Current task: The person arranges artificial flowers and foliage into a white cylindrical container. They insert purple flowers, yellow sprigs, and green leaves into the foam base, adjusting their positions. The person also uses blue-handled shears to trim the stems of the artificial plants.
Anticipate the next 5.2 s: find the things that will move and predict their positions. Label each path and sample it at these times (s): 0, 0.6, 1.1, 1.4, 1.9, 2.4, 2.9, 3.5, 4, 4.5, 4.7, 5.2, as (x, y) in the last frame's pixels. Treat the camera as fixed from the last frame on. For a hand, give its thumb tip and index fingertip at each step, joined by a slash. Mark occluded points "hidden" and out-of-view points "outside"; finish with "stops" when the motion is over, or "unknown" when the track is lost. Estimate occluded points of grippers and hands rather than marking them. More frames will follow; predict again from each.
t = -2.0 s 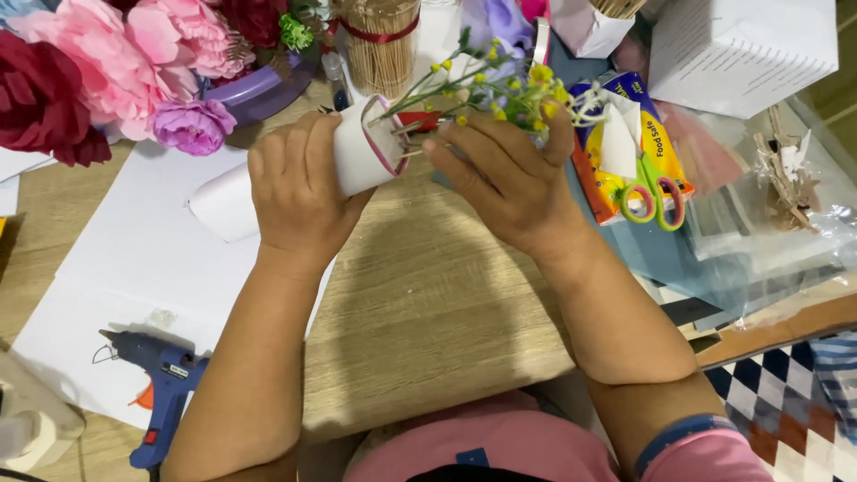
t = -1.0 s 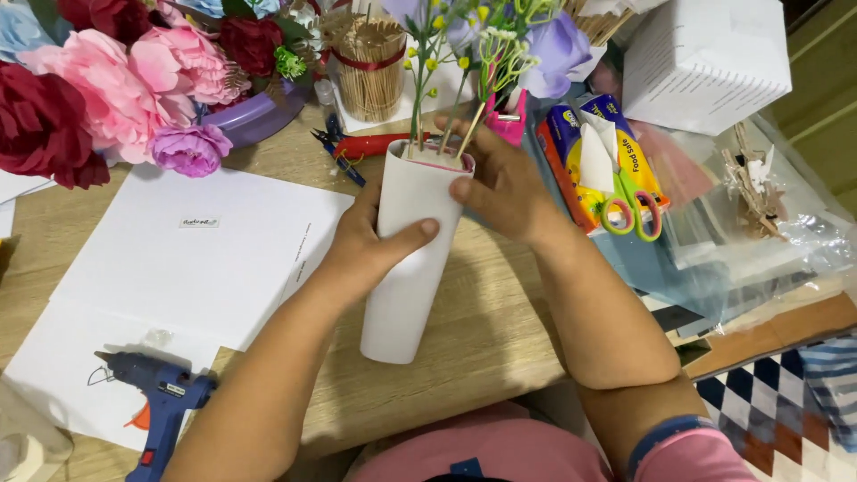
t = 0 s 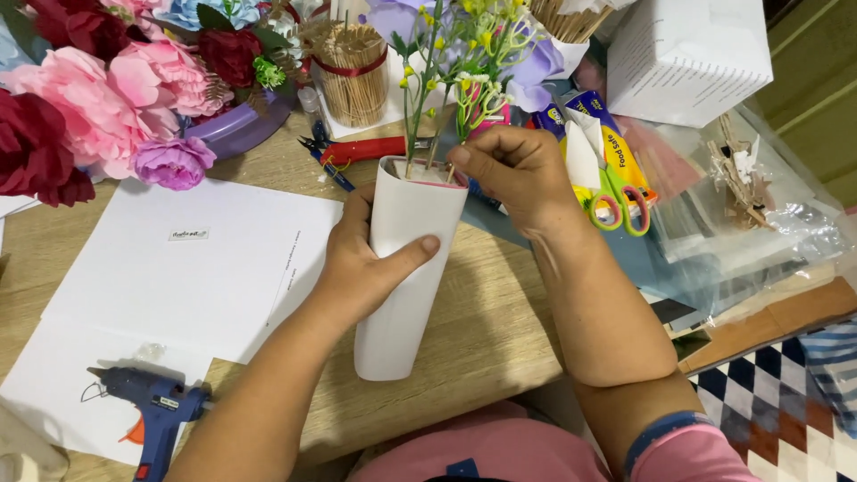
white cylindrical container with purple flowers: (406, 270) (408, 271) (361, 219) (372, 205) (387, 208) (391, 253) (417, 284) (419, 283) (413, 259) (412, 229) (416, 231) (413, 261)
yellow bud sprig: (431, 56) (432, 53) (338, 35) (499, 91) (527, 115) (378, 42) (466, 63) (472, 64) (431, 45) (444, 59) (464, 72) (448, 145)
white blossom sprig: (482, 87) (478, 89) (389, 35) (508, 27) (555, 30) (455, 57) (525, 122) (530, 123) (496, 91) (502, 52) (522, 62) (526, 88)
left hand: (433, 240)/(391, 195) (432, 241)/(388, 196) (404, 217)/(312, 172) (414, 219)/(328, 172) (425, 224)/(352, 176) (413, 248)/(371, 178) (433, 266)/(426, 206) (435, 263)/(433, 221) (431, 245)/(402, 182) (438, 246)/(356, 153) (416, 251)/(330, 154) (400, 243)/(377, 214)
right hand: (455, 151)/(460, 160) (448, 154)/(454, 164) (435, 191)/(451, 138) (437, 210)/(452, 169) (446, 186)/(455, 176) (514, 114)/(502, 121) (478, 139)/(472, 128) (480, 142)/(474, 131) (498, 127)/(468, 104) (467, 170)/(467, 140) (462, 173)/(468, 166) (443, 206)/(458, 164)

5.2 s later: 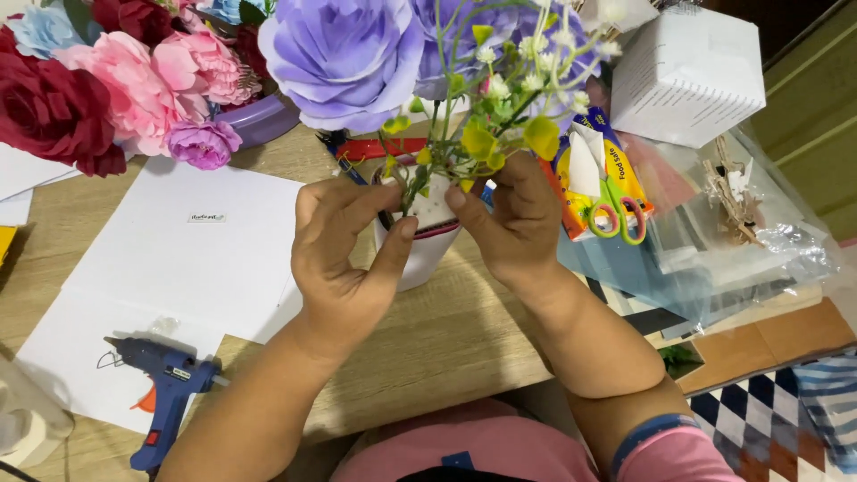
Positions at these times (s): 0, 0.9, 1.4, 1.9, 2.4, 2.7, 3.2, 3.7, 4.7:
white cylindrical container with purple flowers: (422, 241) (424, 238) (424, 237) (422, 237) (422, 237) (416, 233) (418, 224) stops
yellow bud sprig: (462, 134) (430, 117) (402, 135) (437, 125) (485, 118) (449, 138) (236, 110) (286, 97) (333, 72)
white blossom sprig: (536, 87) (527, 87) (534, 108) (556, 83) (552, 79) (542, 77) (549, 83) (558, 77) (524, 70)
left hand: (413, 220)/(394, 190) (397, 202)/(397, 188) (379, 206)/(385, 201) (389, 215)/(397, 181) (398, 177)/(433, 114) (396, 155)/(406, 140) (359, 149)/(347, 138) (390, 141)/(381, 131) (385, 128)/(368, 135)
right hand: (453, 193)/(470, 153) (456, 190)/(461, 159) (455, 188)/(463, 162) (463, 187)/(471, 157) (469, 180)/(474, 164) (470, 175)/(483, 160) (469, 172)/(481, 153) (477, 165)/(495, 151) (471, 166)/(483, 158)

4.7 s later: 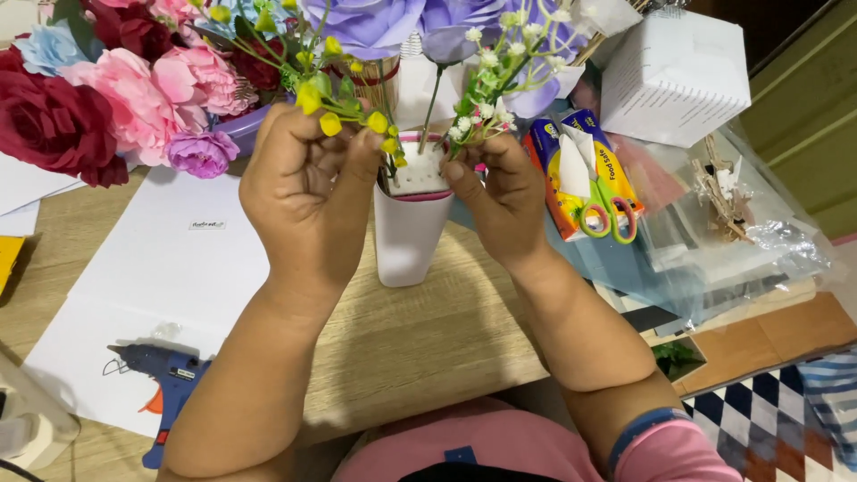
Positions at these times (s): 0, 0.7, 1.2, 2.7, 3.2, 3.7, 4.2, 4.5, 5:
white cylindrical container with purple flowers: (410, 221) (404, 224) (399, 220) (391, 216) (423, 200) (426, 192) (425, 194) (439, 193) (432, 205)
yellow bud sprig: (315, 80) (354, 99) (320, 117) (230, 93) (367, 53) (426, 76) (441, 80) (450, 82) (453, 42)
white blossom sprig: (502, 74) (474, 73) (458, 76) (455, 76) (505, 55) (506, 62) (512, 65) (516, 66) (519, 39)
left hand: (366, 131)/(350, 138) (378, 153)/(327, 94) (371, 162)/(292, 124) (355, 159)/(324, 152) (352, 173)/(306, 99) (345, 397)/(353, 253) outside (345, 239)/(346, 180) (427, 201)/(381, 122)
right hand: (455, 167)/(466, 159) (415, 210)/(453, 150) (407, 217)/(451, 151) (408, 215)/(457, 138) (448, 183)/(513, 95) (453, 165)/(521, 82) (455, 167)/(529, 81) (463, 169)/(538, 84) (471, 164)/(528, 84)

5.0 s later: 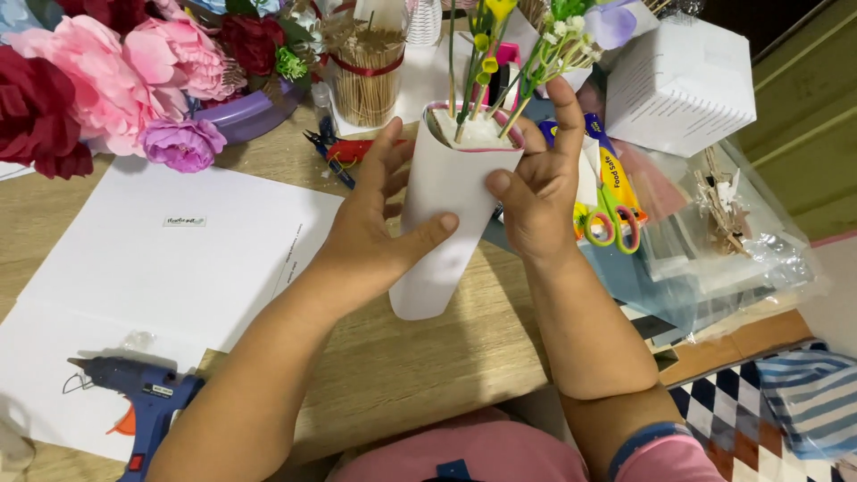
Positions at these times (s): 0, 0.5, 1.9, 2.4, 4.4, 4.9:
white cylindrical container with purple flowers: (449, 217) (445, 217) outside outside outside outside
yellow bud sprig: (485, 37) (445, 42) hidden hidden hidden hidden
white blossom sprig: (560, 40) (523, 28) hidden hidden hidden hidden
dark red rose with green leaves: (250, 47) (250, 47) (250, 47) (239, 24) hidden hidden
left hand: (451, 217)/(395, 122) (450, 218)/(410, 129) outside outside outside outside
right hand: (493, 174)/(555, 88) (544, 162)/(548, 88) (331, 68)/(308, 19) outside/(321, 13) outside outside

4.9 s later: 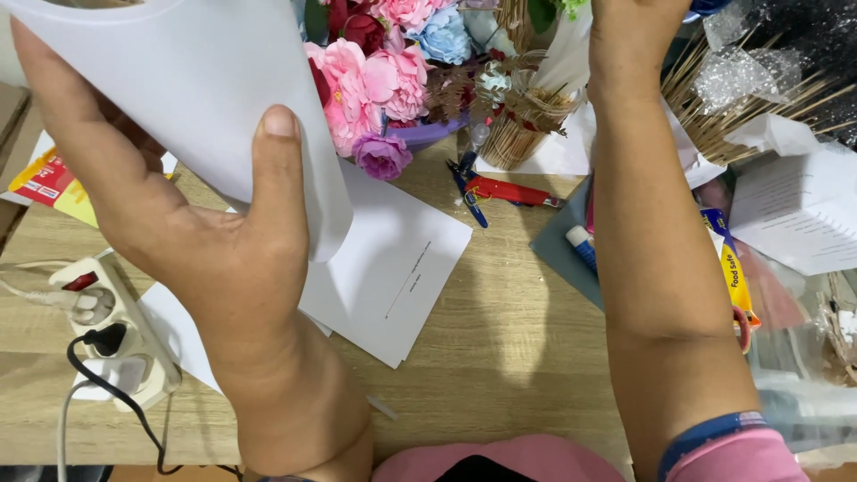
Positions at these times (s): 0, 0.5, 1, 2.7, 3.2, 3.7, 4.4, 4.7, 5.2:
white cylindrical container with purple flowers: (204, 100) (201, 103) (207, 101) (252, 104) (325, 107) (351, 109) (344, 110) (337, 100) (316, 97)
brown fern sprig: (462, 87) (462, 87) (447, 93) (627, 58) (759, 148) (689, 216) (619, 283) stops
dark red rose with green leaves: hidden (508, 19) hidden (523, 64) (523, 64) (523, 64) (523, 64) (526, 60) hidden
left hand: (271, 106)/(29, 32) (269, 105)/(24, 34) (271, 106)/(33, 39) (308, 110)/(97, 25) (346, 120)/(251, 71) (354, 131)/(286, 100) (368, 127)/(295, 92) (372, 128)/(253, 49) (363, 123)/(228, 36)
right hand: (561, 3)/outside (534, 10)/(537, 13) (433, 127)/(442, 61) (727, 15)/(700, 35) outside (740, 181)/(716, 166) (556, 147)/(553, 106) (534, 106)/(533, 75) (614, 17)/(636, 69)

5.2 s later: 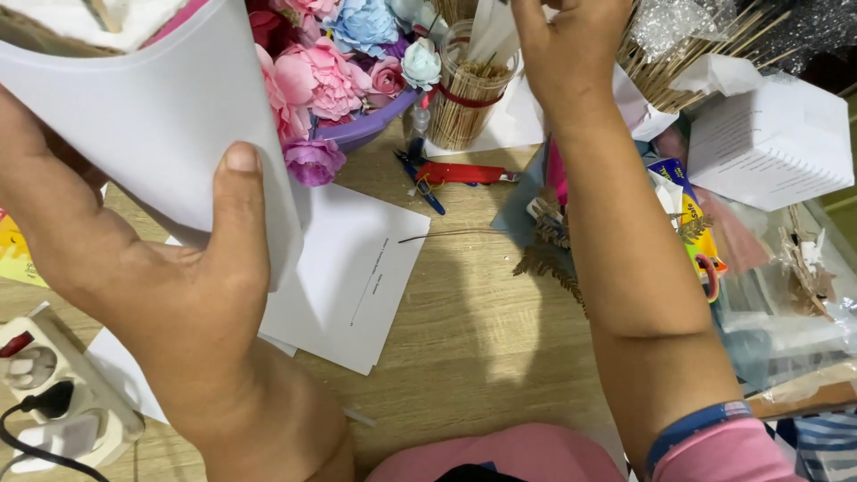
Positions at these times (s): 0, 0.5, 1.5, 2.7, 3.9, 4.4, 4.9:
white cylindrical container with purple flowers: (161, 127) (206, 131) (439, 162) (504, 176) (516, 186) (518, 193) (523, 197)
yellow bud sprig: hidden hidden (542, 65) (698, 119) (699, 193) (714, 207) (715, 228)
white blossom sprig: hidden hidden hidden (673, 69) (728, 142) (724, 145) (742, 174)
dark red rose with green leaves: hidden hidden (524, 195) (853, 148) outside outside outside
left hand: (236, 144)/(7, 79) (248, 144)/(94, 97) (451, 199)/(412, 92) (501, 219)/(486, 131) (503, 228)/(509, 143) (509, 237)/(513, 149) (513, 240)/(521, 155)

